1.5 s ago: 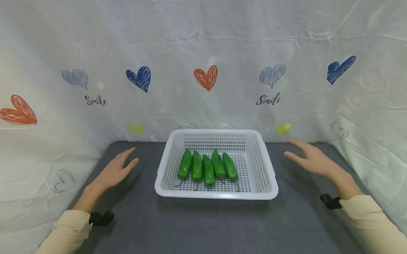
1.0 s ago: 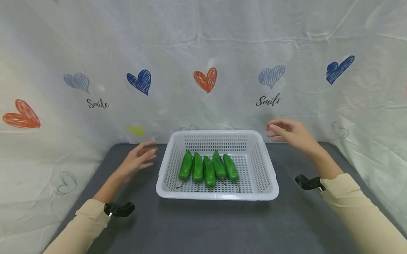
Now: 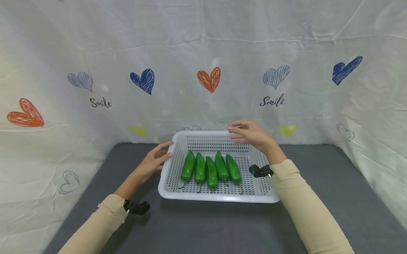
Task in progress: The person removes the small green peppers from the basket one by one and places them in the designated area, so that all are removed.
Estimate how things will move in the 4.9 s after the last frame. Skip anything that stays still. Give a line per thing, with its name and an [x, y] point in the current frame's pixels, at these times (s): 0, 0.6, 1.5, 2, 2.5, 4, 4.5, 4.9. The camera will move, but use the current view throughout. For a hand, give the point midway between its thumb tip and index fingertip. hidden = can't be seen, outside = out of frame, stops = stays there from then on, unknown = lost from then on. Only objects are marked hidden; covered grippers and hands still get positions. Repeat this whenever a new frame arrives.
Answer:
small green pepper: [233, 169] [233, 169] [233, 169] [233, 169] [233, 170] [235, 168] [234, 165] [230, 161]
right hand: [228, 128] [223, 135] [223, 149] [224, 153] [224, 158] [225, 160] [223, 155] [222, 150]

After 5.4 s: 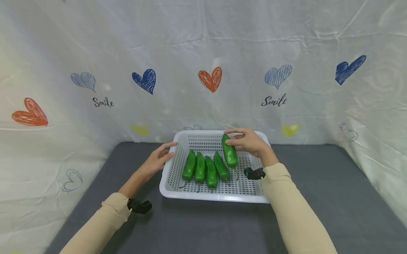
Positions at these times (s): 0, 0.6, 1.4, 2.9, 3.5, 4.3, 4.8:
small green pepper: [230, 151] [238, 144] [245, 141] [289, 138] [286, 152] [284, 161] [286, 161]
right hand: [224, 138] [235, 130] [243, 129] [288, 127] [283, 142] [278, 150] [280, 152]

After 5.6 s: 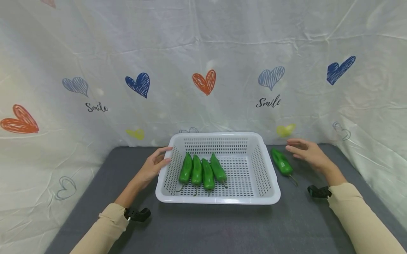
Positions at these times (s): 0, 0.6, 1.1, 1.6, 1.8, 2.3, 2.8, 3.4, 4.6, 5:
right hand: [286, 144] [278, 131] [254, 125] [232, 122] [225, 124] [212, 130] [209, 138] [210, 151] [210, 160] [211, 161]

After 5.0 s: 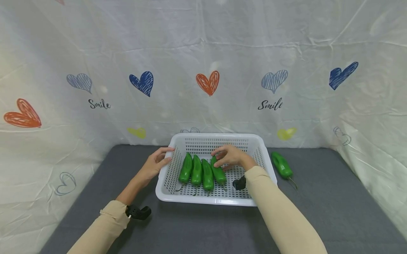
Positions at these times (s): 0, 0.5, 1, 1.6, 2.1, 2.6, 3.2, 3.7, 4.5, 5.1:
small green pepper: [218, 171] [219, 172] [219, 172] [219, 173] [220, 174] [219, 174] [219, 166] [216, 159] [222, 150] [233, 150]
right hand: [211, 161] [211, 162] [212, 162] [212, 162] [212, 162] [211, 159] [211, 151] [211, 142] [219, 132] [230, 131]

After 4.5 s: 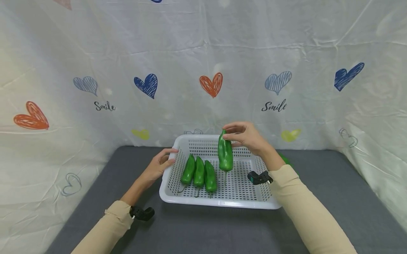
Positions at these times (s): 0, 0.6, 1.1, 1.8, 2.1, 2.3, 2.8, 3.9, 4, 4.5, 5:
small green pepper: [225, 152] [236, 151] [254, 149] [284, 144] [293, 146] [300, 149] [305, 159] [303, 166] [303, 166] stops
right hand: [222, 134] [233, 133] [251, 132] [284, 125] [294, 128] [299, 132] [303, 143] [299, 150] [299, 150] [296, 152] [299, 152]

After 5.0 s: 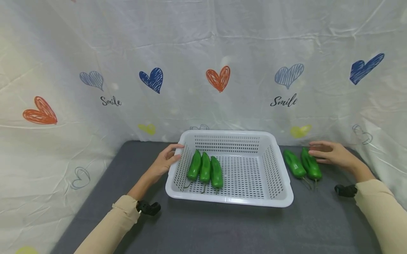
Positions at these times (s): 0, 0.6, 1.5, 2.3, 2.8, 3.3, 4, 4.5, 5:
right hand: [309, 149] [314, 142] [292, 138] [261, 131] [247, 124] [231, 126] [218, 136] [214, 144] [213, 154]

